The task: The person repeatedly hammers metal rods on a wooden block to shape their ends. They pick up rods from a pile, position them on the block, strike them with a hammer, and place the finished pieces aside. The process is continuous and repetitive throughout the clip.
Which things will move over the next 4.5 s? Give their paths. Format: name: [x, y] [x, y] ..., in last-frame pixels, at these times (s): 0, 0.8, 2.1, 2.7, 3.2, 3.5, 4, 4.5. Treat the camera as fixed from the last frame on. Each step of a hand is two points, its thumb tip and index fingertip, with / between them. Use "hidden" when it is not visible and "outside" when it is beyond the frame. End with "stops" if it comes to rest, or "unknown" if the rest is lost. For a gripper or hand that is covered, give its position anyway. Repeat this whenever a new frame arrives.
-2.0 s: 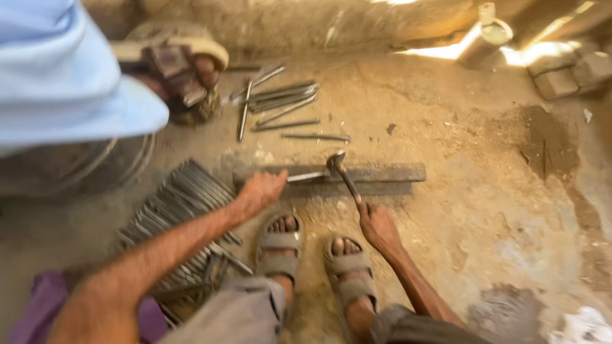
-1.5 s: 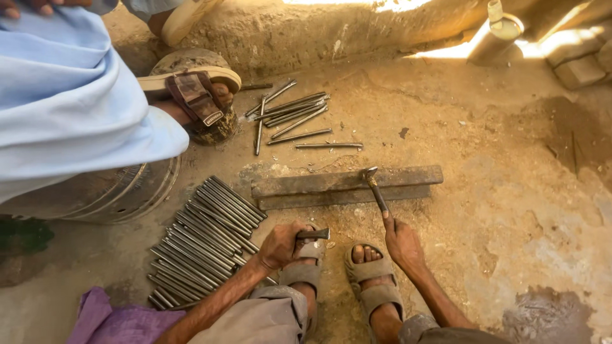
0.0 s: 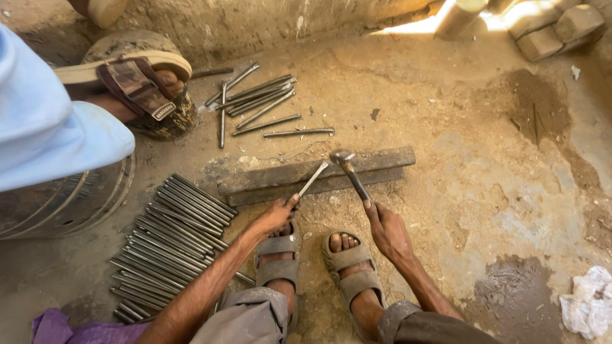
hammer with dark handle: [353, 177] [348, 182] [362, 184] [369, 191] [367, 195] stops
steel rod: [310, 183] [307, 184] [301, 182] [272, 141] [246, 103] stops
steel rod: hidden hidden hidden hidden hidden hidden [222, 190] [282, 182]
left hand: [297, 197]/[296, 213] [297, 195]/[291, 210] [282, 204]/[278, 200] [265, 123]/[239, 89] [191, 233]/[205, 211] [185, 226]/[200, 215] [240, 199]/[235, 189] [271, 185]/[270, 186]
right hand: [370, 205]/[371, 223] [366, 200]/[366, 218] [365, 203]/[362, 210] [383, 214]/[386, 232] [378, 218]/[377, 240] stops

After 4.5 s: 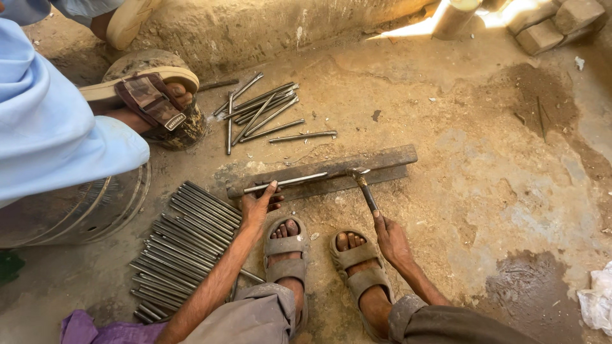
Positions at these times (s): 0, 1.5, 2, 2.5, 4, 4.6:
hammer with dark handle: [367, 193] [370, 185] [370, 186] [367, 185] [352, 180] [351, 180]
steel rod: [285, 183] hidden hidden hidden [300, 181] [301, 182]
right hand: [378, 213]/[379, 236] [378, 202]/[379, 225] [379, 199]/[379, 224] [376, 200]/[377, 223] [370, 203]/[370, 221] [367, 203]/[367, 223]

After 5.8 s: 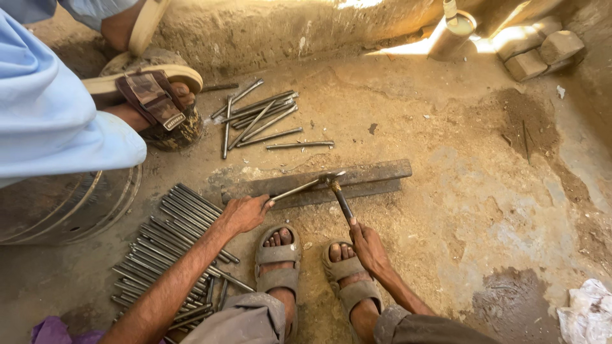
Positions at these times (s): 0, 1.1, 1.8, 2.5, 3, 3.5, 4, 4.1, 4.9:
hammer with dark handle: [341, 198] [376, 147] [421, 143] [414, 159] [427, 116] [368, 174] [405, 140] [439, 153] [343, 166]
steel rod: [290, 193] [293, 194] [294, 191] [299, 192] stops
right hand: [354, 220]/[354, 242] [388, 194]/[373, 207] [415, 196]/[395, 208] [406, 206]/[392, 218] [423, 184]/[401, 200] [380, 202]/[381, 226] [415, 198]/[397, 216] [414, 204]/[390, 213] [363, 185]/[367, 209]

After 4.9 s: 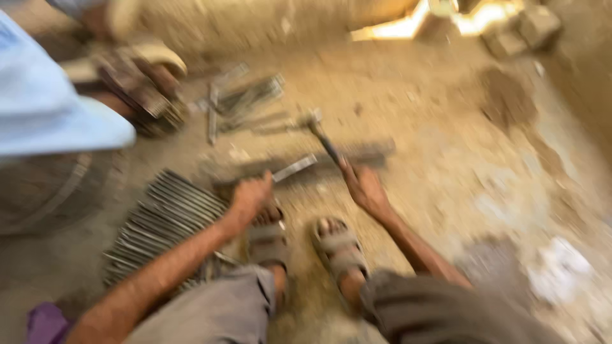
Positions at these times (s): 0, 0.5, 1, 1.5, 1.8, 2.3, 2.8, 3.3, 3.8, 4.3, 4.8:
hammer with dark handle: [326, 143] [349, 144] [349, 175] [346, 178] [349, 179] [341, 166] [370, 127] [347, 177] [355, 165] [338, 150] [345, 153]
steel rod: [291, 171] [293, 169] [278, 191] [287, 179] [297, 175] [290, 176] [288, 175] [279, 166] [290, 176] stops
left hand: [264, 184]/[263, 175] [269, 187]/[266, 185] [268, 198]/[266, 194] [276, 196]/[270, 191] [282, 188]/[279, 189] [274, 189]/[275, 202] [271, 189]/[270, 199] [261, 196]/[253, 183] [266, 194]/[263, 186] [260, 196]/[258, 193] [265, 193]/[261, 193]
right hand: [345, 160]/[349, 182] [365, 167]/[368, 189] [359, 191]/[365, 213] [357, 196]/[360, 222] [360, 197]/[362, 222] [354, 192]/[355, 213] [362, 168]/[355, 184] [358, 192]/[358, 211] [366, 188]/[369, 206] [357, 176]/[354, 196] [358, 180]/[356, 201]

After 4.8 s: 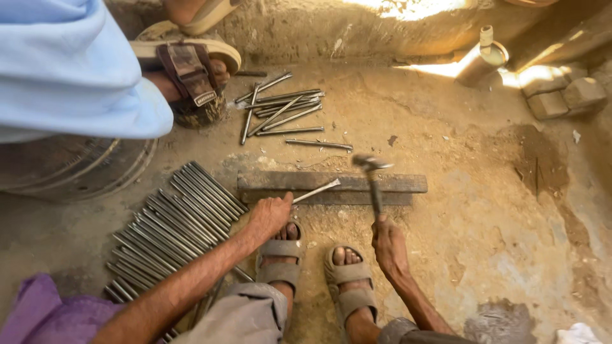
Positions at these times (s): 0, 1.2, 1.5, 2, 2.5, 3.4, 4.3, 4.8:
hammer with dark handle: [374, 186] [388, 207] [386, 211] [385, 213] [386, 220] [387, 221] [388, 216] [391, 207]
steel rod: [314, 193] [296, 121] [292, 101] stops
steel rod: hidden hidden hidden hidden hidden [243, 197] [300, 187] [326, 194]
left hand: [285, 207]/[281, 206] [273, 129]/[256, 103] [222, 182]/[217, 163] [204, 207]/[220, 202] [198, 218]/[207, 216] [251, 206]/[252, 194] [275, 211]/[272, 195] [297, 206]/[285, 204]
right hand: [382, 216]/[375, 236] [394, 229]/[386, 253] [390, 230]/[383, 254] [387, 236]/[381, 260] [390, 240]/[378, 261] [391, 241]/[378, 260] [394, 239]/[383, 260] [398, 235]/[389, 249]

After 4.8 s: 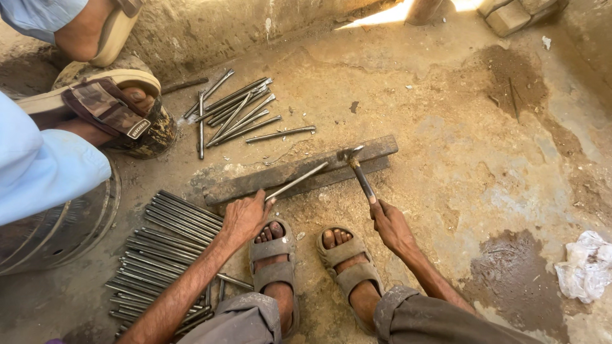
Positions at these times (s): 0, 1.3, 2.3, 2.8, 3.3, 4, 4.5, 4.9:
hammer with dark handle: [361, 176] [442, 101] [394, 139] [362, 157] [345, 168] [434, 169] [379, 162] [367, 149]
left hand: [270, 202]/[258, 203] [278, 208]/[270, 226] [274, 206]/[263, 221] [273, 201]/[265, 200] stops
right hand: [374, 201]/[370, 217] [429, 176]/[405, 186] [401, 178]/[397, 200] [375, 188]/[374, 211] [362, 196]/[363, 218] [400, 196]/[383, 201] [380, 193]/[370, 205] [373, 189]/[371, 207]

